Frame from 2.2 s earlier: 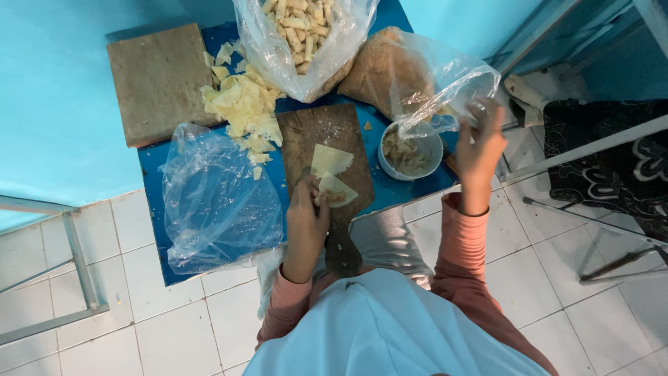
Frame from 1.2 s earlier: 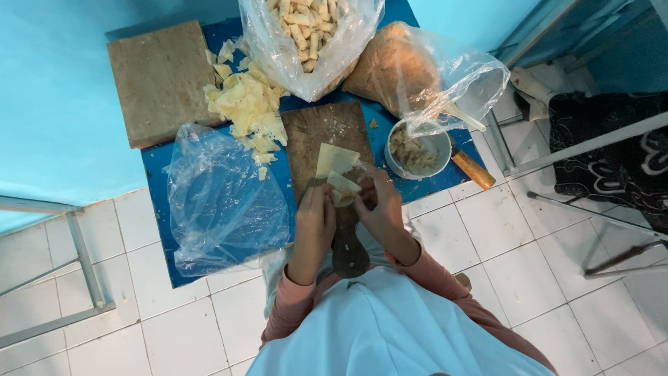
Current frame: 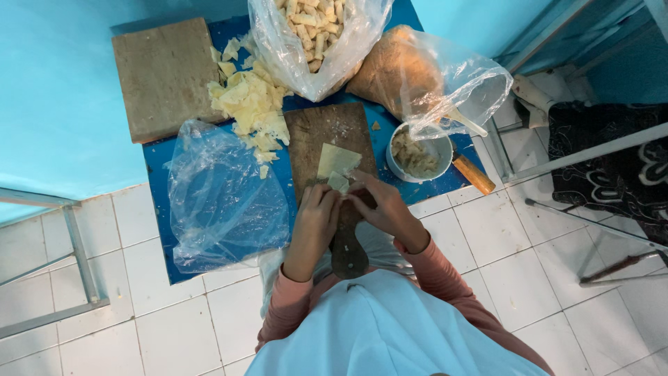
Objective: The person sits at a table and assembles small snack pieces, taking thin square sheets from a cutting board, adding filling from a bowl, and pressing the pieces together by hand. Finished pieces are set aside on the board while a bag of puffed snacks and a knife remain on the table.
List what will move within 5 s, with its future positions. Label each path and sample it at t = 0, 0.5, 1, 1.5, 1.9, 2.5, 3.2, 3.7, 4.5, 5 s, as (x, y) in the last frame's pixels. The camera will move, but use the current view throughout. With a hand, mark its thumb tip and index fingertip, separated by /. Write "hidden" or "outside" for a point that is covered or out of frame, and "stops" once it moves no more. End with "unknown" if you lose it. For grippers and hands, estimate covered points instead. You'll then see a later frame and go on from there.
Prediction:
thin pale pastry wrapper: (338, 184) (340, 183) (338, 180) (334, 174) (334, 174) (333, 169) hidden hidden hidden hidden
thin pale pastry wrapper: (338, 160) (338, 160) (338, 160) (338, 160) (338, 160) (338, 160) (338, 160) (338, 160) (346, 171) (344, 196)
small white plastic spoon: (462, 119) (462, 119) (462, 119) (462, 119) (462, 119) (462, 119) (462, 119) (462, 119) (469, 121) (479, 123)
left hand: (338, 203)/(338, 195) (334, 192)/(336, 187) (339, 200)/(340, 193) (331, 190)/(333, 183) (330, 184)/(330, 180) (331, 176)/(317, 153) (339, 180)/(323, 161) (328, 170)/(320, 167) (333, 174)/(331, 164) (332, 201)/(331, 184)
right hand: (349, 198)/(351, 171) (350, 191)/(346, 166) (347, 195)/(343, 171) (349, 182)/(336, 161) (348, 183)/(337, 162) (349, 166)/(354, 137) (421, 93)/(444, 41) (463, 124)/(475, 111) (478, 113)/(493, 99) (492, 117)/(507, 109)

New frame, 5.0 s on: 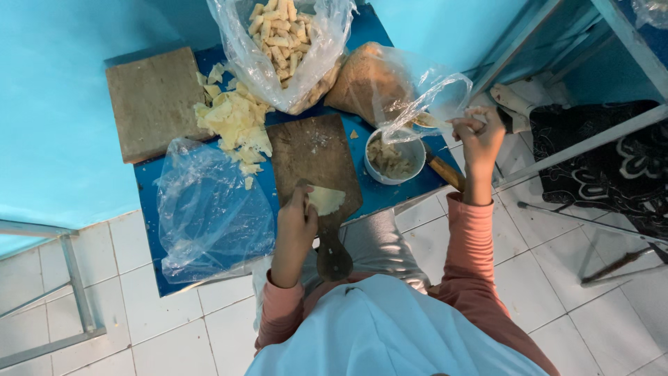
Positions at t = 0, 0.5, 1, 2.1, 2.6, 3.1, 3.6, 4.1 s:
small white plastic spoon: (443, 122) (347, 198) (334, 218) (441, 146) stops
left hand: (311, 204)/(310, 188) (307, 213)/(293, 192) (306, 217)/(290, 199) (310, 219)/(299, 204) (316, 221)/(316, 215) (316, 222)/(314, 212) (316, 226)/(316, 220) (316, 222)/(316, 218)
right hand: (456, 117)/(468, 108) (369, 191)/(376, 179) (354, 220)/(351, 220) (430, 161)/(453, 147) (338, 213)/(339, 189) (328, 216)/(326, 195) (334, 230)/(322, 210) (326, 225)/(320, 201)

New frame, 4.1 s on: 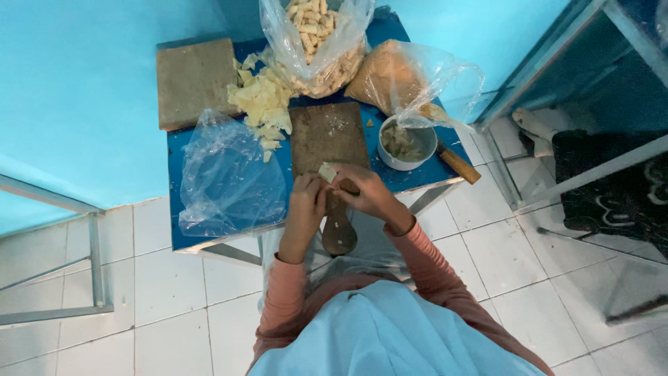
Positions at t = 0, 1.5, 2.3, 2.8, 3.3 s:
left hand: (325, 188)/(325, 185) (321, 178)/(319, 167) (321, 171)/(318, 164) (317, 166)/(313, 158) (320, 162)/(319, 156)
right hand: (334, 193)/(331, 166) (331, 174)/(317, 152) (332, 172)/(319, 145) (328, 173)/(317, 145) (327, 174)/(317, 145)

